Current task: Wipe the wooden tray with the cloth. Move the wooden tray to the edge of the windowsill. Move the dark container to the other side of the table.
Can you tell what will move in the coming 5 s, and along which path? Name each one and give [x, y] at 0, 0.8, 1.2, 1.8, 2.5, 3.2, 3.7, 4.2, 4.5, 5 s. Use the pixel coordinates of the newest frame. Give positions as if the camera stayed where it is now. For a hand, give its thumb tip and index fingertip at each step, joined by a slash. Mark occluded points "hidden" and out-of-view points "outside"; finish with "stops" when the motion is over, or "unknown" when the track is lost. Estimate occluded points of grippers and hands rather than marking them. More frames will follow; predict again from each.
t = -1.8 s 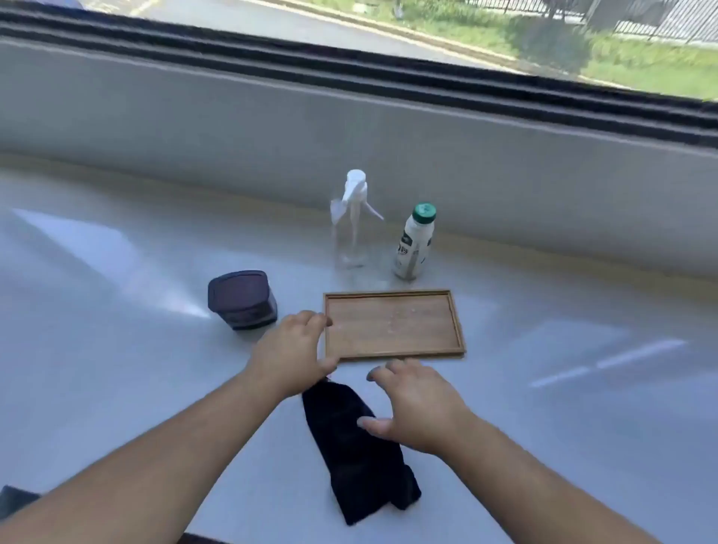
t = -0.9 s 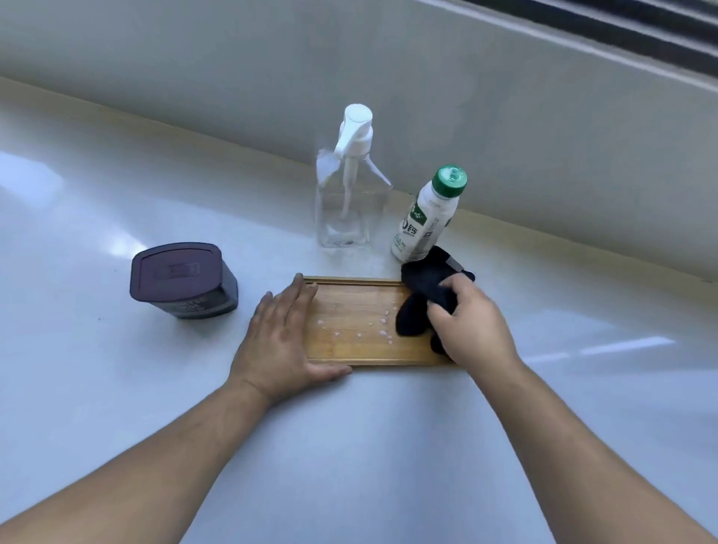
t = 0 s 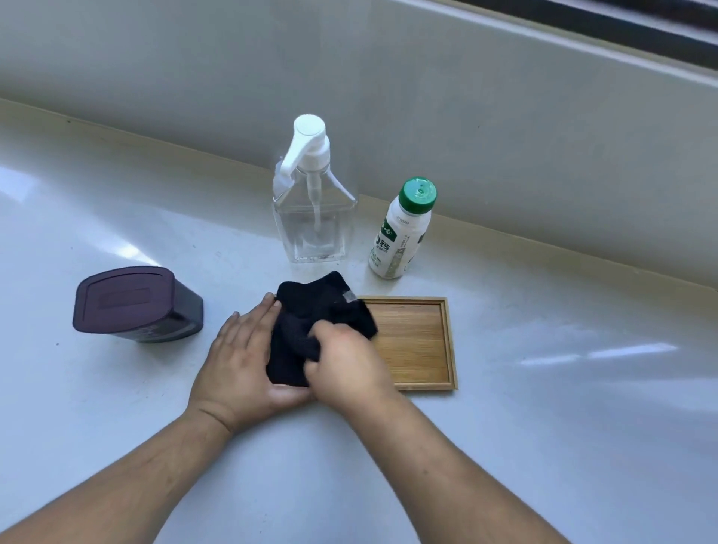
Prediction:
black cloth: [314, 320] [411, 330] [293, 487] [307, 485] stops
wooden tray: [372, 344] [372, 344] [372, 344] [360, 340] [606, 367] [651, 310] [648, 301] [648, 301] [648, 301] hidden
dark lidded container: [138, 305] [138, 305] [138, 305] [138, 305] [138, 305] [138, 305] [138, 305] [138, 305] [138, 305] [158, 303]
left hand: [315, 385]/[276, 302] [318, 393]/[278, 305] [311, 393]/[280, 311] [279, 366]/[279, 335] [609, 397]/[570, 355] [696, 314]/[655, 291] [620, 339]/[577, 290] [52, 489]/[2, 381] outside [114, 342]/[91, 271]
right hand: [318, 360]/[316, 342] [425, 347]/[423, 333] [321, 543]/[314, 517] [450, 332]/[461, 337] outside outside outside/[713, 345] [293, 449]/[339, 354] [114, 416]/[181, 324] [164, 313]/[199, 279]

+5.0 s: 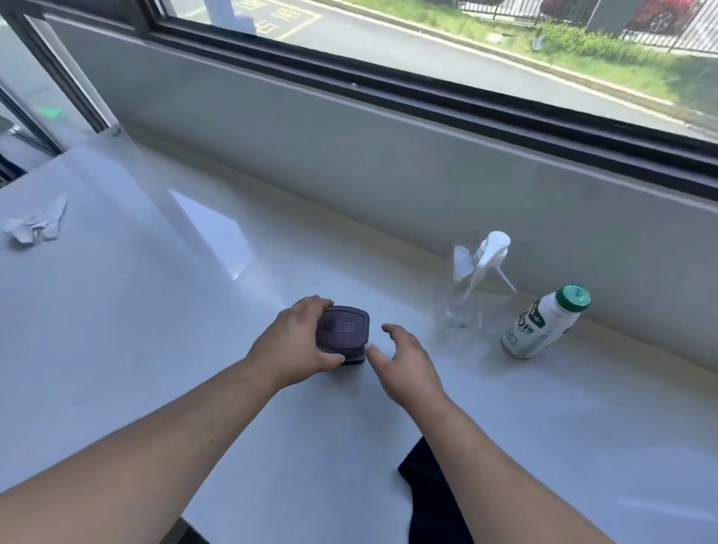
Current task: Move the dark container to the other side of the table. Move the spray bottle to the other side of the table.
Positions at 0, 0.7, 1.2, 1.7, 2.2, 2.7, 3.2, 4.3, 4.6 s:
dark lidded container: [343, 334] [135, 356] hidden hidden outside outside stops
left hand: [341, 355]/[330, 305] [64, 399]/[60, 346] unknown
right hand: [368, 343]/[384, 324] [131, 364]/[124, 373] unknown

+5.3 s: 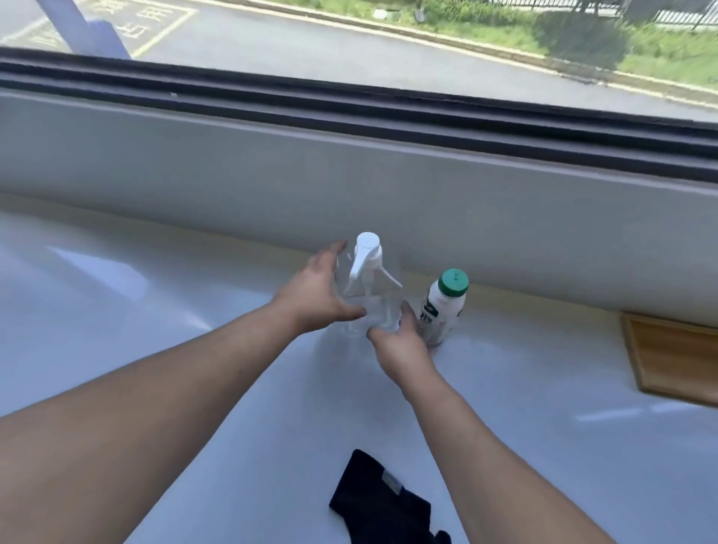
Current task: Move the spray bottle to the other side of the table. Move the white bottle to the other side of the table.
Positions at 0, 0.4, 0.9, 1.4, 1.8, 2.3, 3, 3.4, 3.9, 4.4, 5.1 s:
clear spray bottle with white pump: [368, 289] [256, 325] hidden hidden hidden hidden hidden hidden hidden hidden hidden
left hand: [368, 317]/[342, 239] [249, 357]/[205, 279] unknown
right hand: [375, 328]/[398, 301] [297, 361]/[302, 329] unknown

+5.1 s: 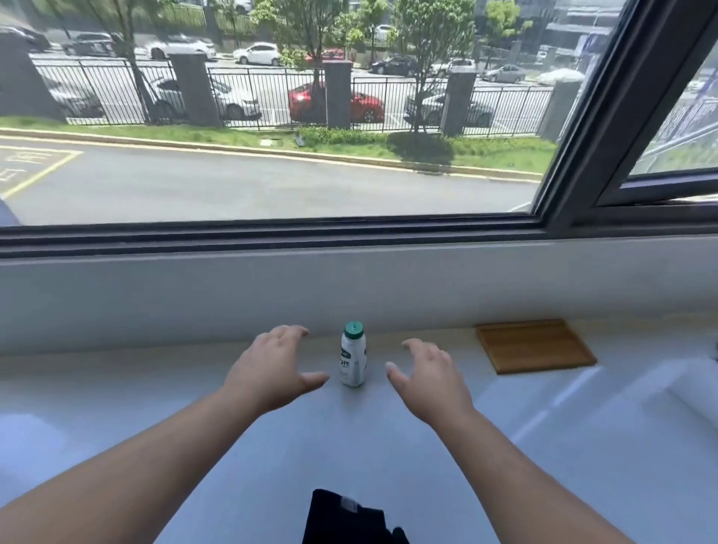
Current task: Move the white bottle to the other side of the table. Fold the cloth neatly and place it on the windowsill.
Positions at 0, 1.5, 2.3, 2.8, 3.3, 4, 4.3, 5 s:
black cloth: [350, 525] [350, 525] [350, 525] [350, 525] [350, 525] [350, 525] [350, 525] outside

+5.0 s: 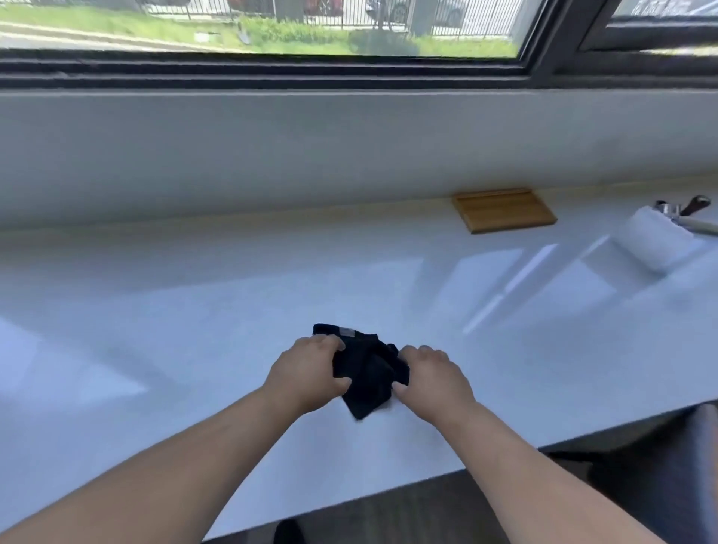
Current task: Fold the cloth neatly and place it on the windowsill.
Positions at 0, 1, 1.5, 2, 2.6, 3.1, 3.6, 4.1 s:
black cloth: [365, 368] [417, 181] [434, 158] [420, 126] [373, 154] [370, 135] [379, 183] [361, 259]
left hand: [346, 377]/[341, 344] [372, 192]/[367, 194] [378, 111]/[392, 115] [358, 87]/[377, 98] [305, 136]/[296, 109] [299, 133]/[282, 147] [363, 120]/[361, 135] [340, 243]/[333, 241]
right hand: [397, 383]/[404, 365] [446, 114]/[431, 131] [466, 116]/[467, 128] [500, 98]/[459, 117] [439, 148]/[436, 129] [428, 130]/[437, 143] [381, 174]/[363, 151] [379, 251]/[366, 232]

